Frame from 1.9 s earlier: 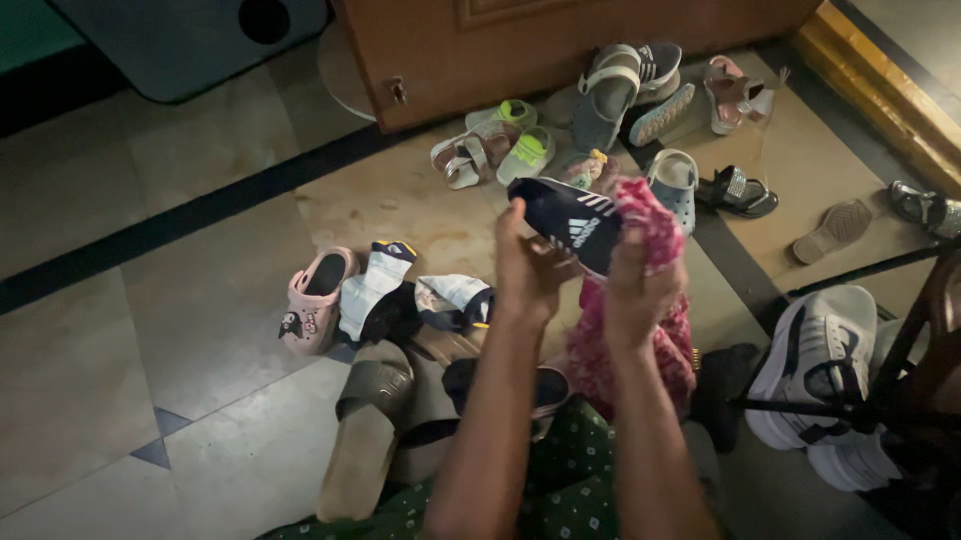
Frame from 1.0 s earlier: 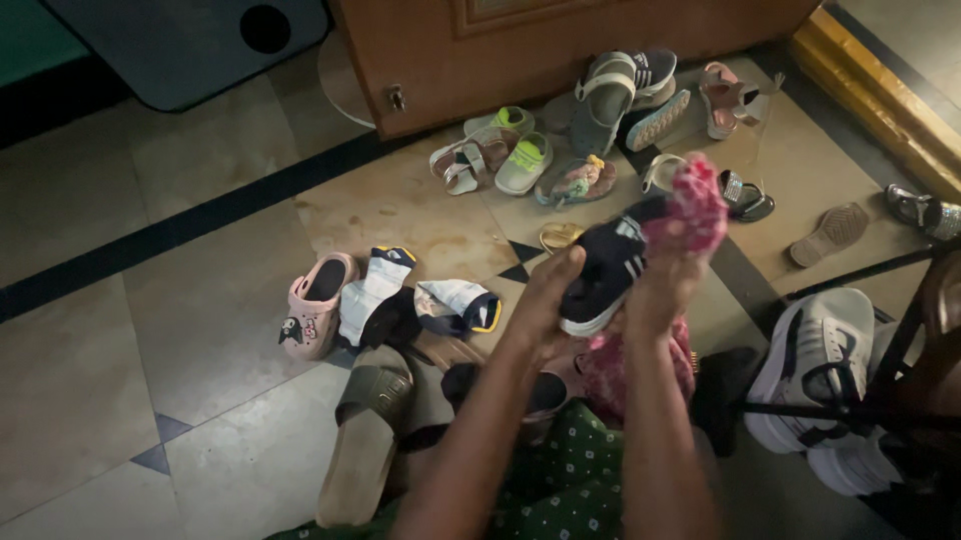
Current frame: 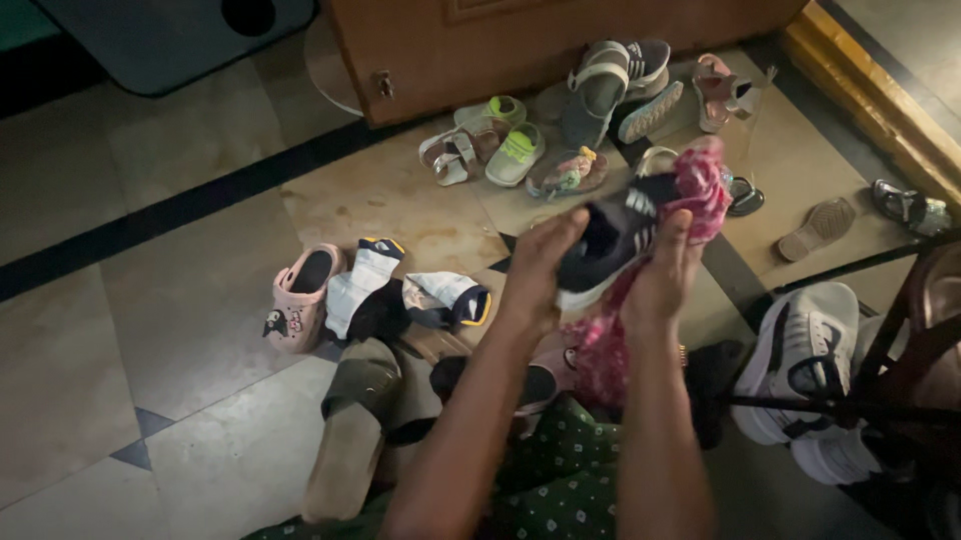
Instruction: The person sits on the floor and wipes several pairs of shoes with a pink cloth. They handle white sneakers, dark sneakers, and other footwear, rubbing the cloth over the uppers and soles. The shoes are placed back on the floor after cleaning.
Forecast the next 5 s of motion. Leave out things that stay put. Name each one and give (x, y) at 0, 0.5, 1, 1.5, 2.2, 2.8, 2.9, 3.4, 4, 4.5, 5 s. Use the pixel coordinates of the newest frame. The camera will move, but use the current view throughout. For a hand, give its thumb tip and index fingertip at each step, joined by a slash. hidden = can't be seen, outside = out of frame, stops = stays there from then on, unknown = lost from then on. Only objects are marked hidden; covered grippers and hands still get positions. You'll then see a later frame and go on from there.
navy sneaker with white stripes: (616, 240) (576, 163) (592, 254) (569, 242) (535, 166) (567, 163) (581, 184) (505, 142) (550, 178) (636, 195) (614, 191)
pink patterned cloth: (653, 262) (604, 261) (619, 270) (599, 251) (580, 260) (611, 269) (617, 277) (585, 305) (574, 316) (587, 346) (598, 344)
left hand: (581, 217)/(598, 213) (542, 183)/(549, 168) (569, 247)/(573, 218) (548, 248)/(551, 198) (489, 207)/(500, 153) (512, 197)/(534, 148) (519, 208)/(541, 159) (466, 180)/(468, 138) (512, 197)/(513, 162) (595, 222)/(594, 176) (569, 203)/(575, 166)
right hand: (686, 215)/(667, 196) (582, 250)/(579, 236) (639, 230)/(629, 197) (602, 236)/(613, 192) (594, 261)/(594, 248) (626, 237)/(621, 203) (633, 231)/(627, 201) (593, 268)/(580, 252) (551, 283)/(551, 241) (604, 248)/(600, 218) (581, 265)/(598, 227)

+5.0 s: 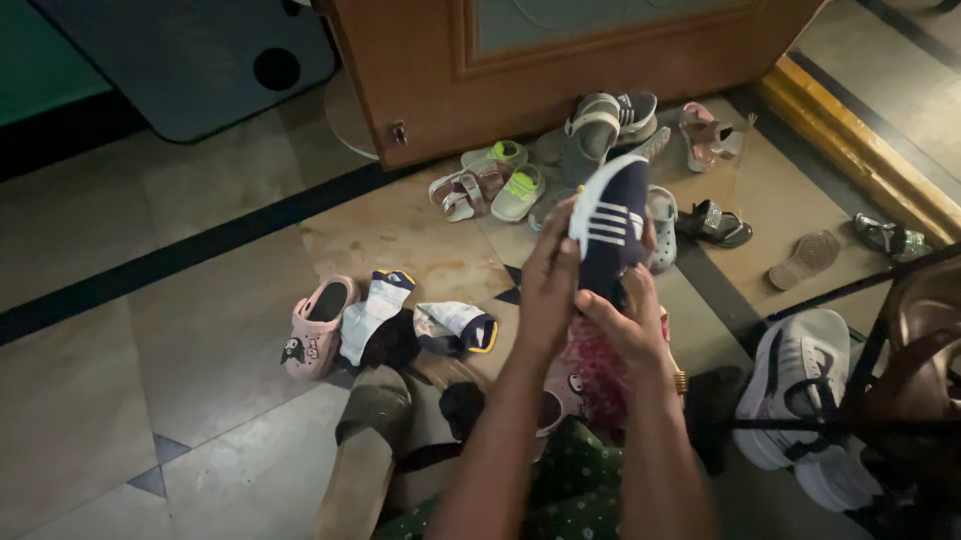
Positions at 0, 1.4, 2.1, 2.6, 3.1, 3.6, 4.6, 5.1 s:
navy sneaker with white stripes: (608, 228) (591, 245) (569, 221) (625, 241) (609, 249) (610, 238) (581, 250) (584, 246)
pink patterned cloth: (598, 368) (594, 375) (581, 352) (605, 374) (608, 378) (612, 381) (602, 379) (587, 376)
left hand: (568, 239)/(573, 206) (562, 241)/(565, 214) (539, 222)/(548, 203) (594, 237)/(595, 205) (583, 248)/(583, 215) (577, 233)/(575, 205) (554, 247)/(568, 240) (546, 248)/(567, 244)
right hand: (581, 295)/(595, 261) (579, 325)/(597, 272) (565, 318)/(569, 275) (605, 303)/(606, 254) (601, 307)/(599, 269) (579, 317)/(582, 283) (580, 338)/(585, 300) (579, 329)/(593, 285)

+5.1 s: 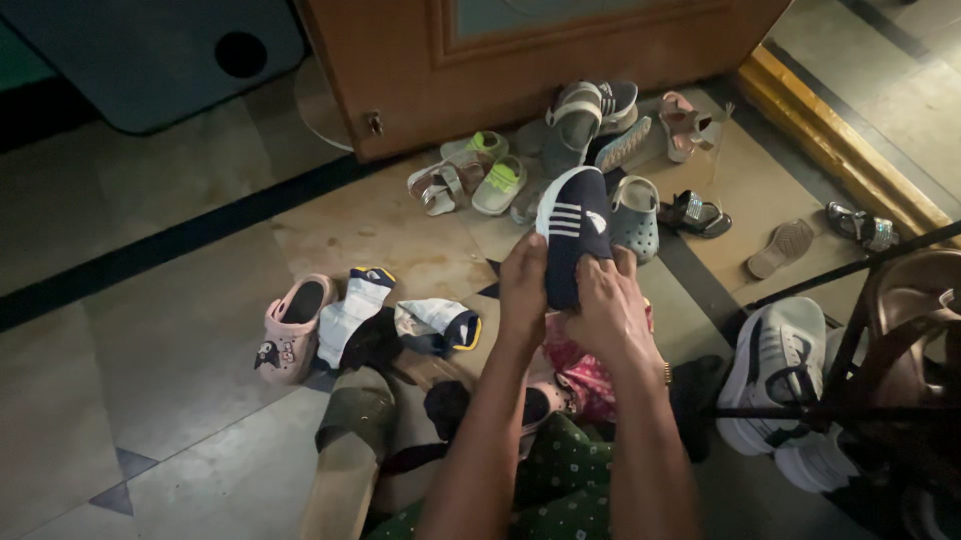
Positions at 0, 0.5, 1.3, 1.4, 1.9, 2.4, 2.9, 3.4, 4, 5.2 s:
navy sneaker with white stripes: (574, 234) (578, 252) (550, 231) (555, 236) (551, 246) (566, 270) (575, 241) (563, 191) (590, 207) (530, 169)
pink patterned cloth: (578, 364) (589, 380) (616, 301) (583, 316) (588, 313) (598, 301) (588, 327) (580, 325) (580, 334) (568, 296)
left hand: (535, 236)/(557, 232) (547, 257)/(555, 235) (504, 237)/(528, 216) (515, 244)/(538, 220) (518, 252)/(535, 225) (539, 266)/(551, 244) (539, 241)/(546, 218) (526, 201)/(540, 179) (545, 212)/(555, 207) (489, 183)/(513, 175)
right hand: (570, 318)/(583, 273) (576, 330)/(591, 307) (625, 260)/(630, 215) (582, 260)/(581, 224) (558, 277)/(565, 217) (596, 250)/(605, 194) (614, 243)/(609, 197) (642, 242)/(599, 208) (665, 240)/(606, 200) (585, 192)/(580, 190)

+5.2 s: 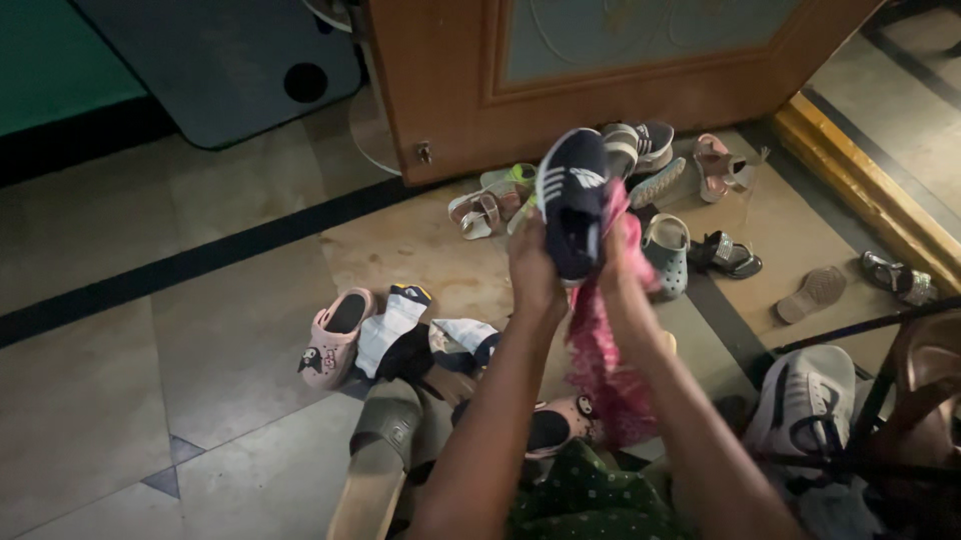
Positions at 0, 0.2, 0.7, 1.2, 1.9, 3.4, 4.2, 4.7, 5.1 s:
navy sneaker with white stripes: (574, 202) (579, 207) (607, 237) (604, 273) (558, 252) (524, 274) (520, 312) stops
navy sneaker with white stripes: (652, 144) (652, 144) (652, 144) (652, 144) (652, 144) (614, 211) (610, 273) (582, 266) (593, 268)
pink patterned cloth: (604, 322) (598, 330) (623, 326) (624, 340) (648, 352) (608, 330) (618, 372) (649, 336) (608, 361)
left hand: (535, 213)/(557, 207) (538, 217)/(557, 209) (560, 229)/(581, 232) (565, 255)/(584, 263) (528, 258)/(546, 254) (526, 293)/(529, 276) (551, 286)/(537, 274) (554, 254)/(554, 231) (572, 276)/(577, 246)
right hand: (625, 226)/(618, 223) (627, 264)/(624, 205) (662, 235)/(661, 175) (682, 224)/(651, 213) (630, 243)/(623, 214) (649, 245)/(638, 238) (626, 312)/(629, 318) (728, 278)/(717, 275) (582, 295)/(575, 266)

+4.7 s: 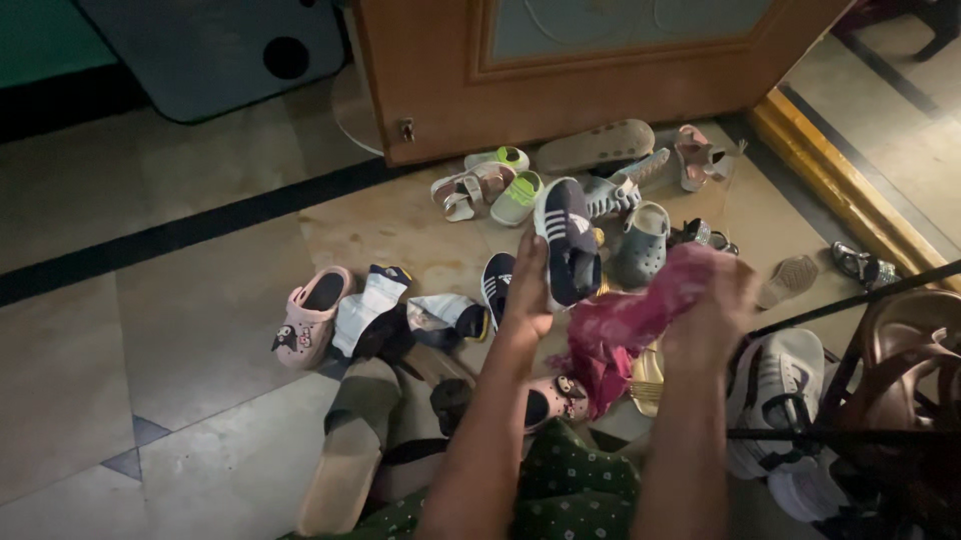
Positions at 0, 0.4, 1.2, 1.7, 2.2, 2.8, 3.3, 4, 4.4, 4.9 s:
navy sneaker with white stripes: (568, 243) (577, 243) (582, 262) (583, 277) (589, 276) (595, 278) (606, 277) (567, 222) (605, 256) (591, 239)
pink patterned cloth: (631, 318) (590, 341) (602, 326) (600, 317) (603, 317) (608, 289) (606, 309) (588, 326) (605, 341) (593, 335)
left hand: (541, 236)/(542, 215) (558, 258)/(564, 229) (565, 258)/(572, 238) (573, 267)/(578, 243) (580, 264)/(577, 246) (582, 266)/(578, 256) (592, 276)/(595, 247) (537, 228)/(540, 206) (582, 258)/(577, 233) (563, 243)/(569, 222)
right hand: (709, 262)/(699, 259) (566, 275)/(561, 247) (631, 249)/(637, 237) (605, 253)/(599, 247) (598, 258)/(591, 248) (588, 253)/(582, 247) (620, 230)/(617, 212) (608, 252)/(589, 253) (645, 233)/(652, 221) (628, 246)/(632, 225)

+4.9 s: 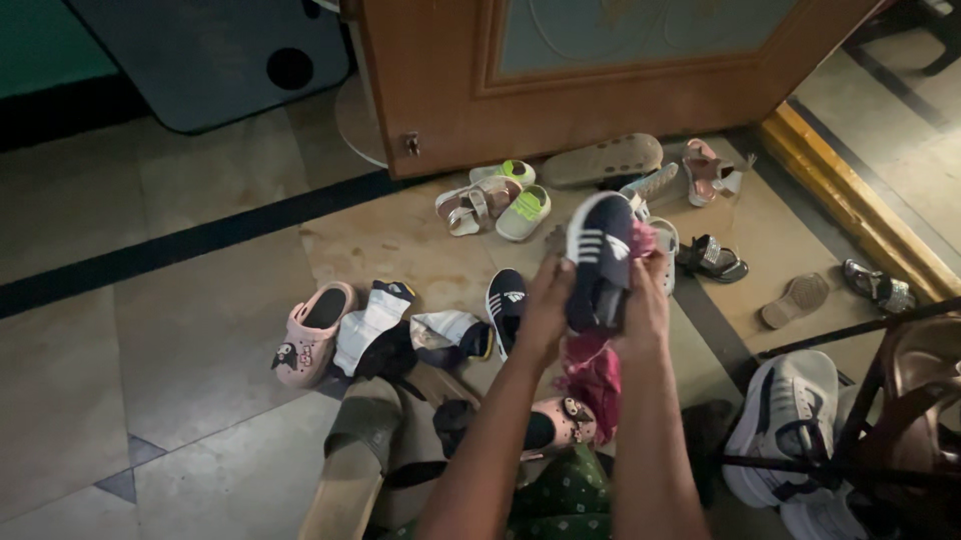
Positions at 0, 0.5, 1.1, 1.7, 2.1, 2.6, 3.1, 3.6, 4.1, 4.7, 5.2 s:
navy sneaker with white stripes: (599, 262) (561, 224) (544, 215) (565, 225) (554, 227) (563, 224) (575, 224) (564, 218) (597, 217) (556, 218) (579, 234)
pink patterned cloth: (598, 353) (621, 333) (591, 304) (594, 325) (592, 349) (606, 347) (614, 319) (578, 317) (586, 319) (630, 312) (619, 317)
left hand: (567, 259)/(572, 237) (541, 230)/(529, 206) (533, 225)/(512, 210) (542, 231)/(534, 218) (536, 232)/(518, 219) (544, 227)/(522, 211) (559, 234)/(538, 203) (527, 231)/(544, 203) (547, 239)/(576, 250) (548, 213)/(543, 202) (555, 235)/(566, 225)
right hand: (633, 262)/(638, 240) (643, 267)/(639, 259) (595, 279)/(591, 255) (607, 276)/(620, 250) (601, 296)/(604, 268) (638, 266)/(642, 252) (639, 266)/(645, 240) (583, 293)/(566, 271) (594, 269)/(584, 256) (685, 268)/(677, 266) (669, 248)/(677, 235)

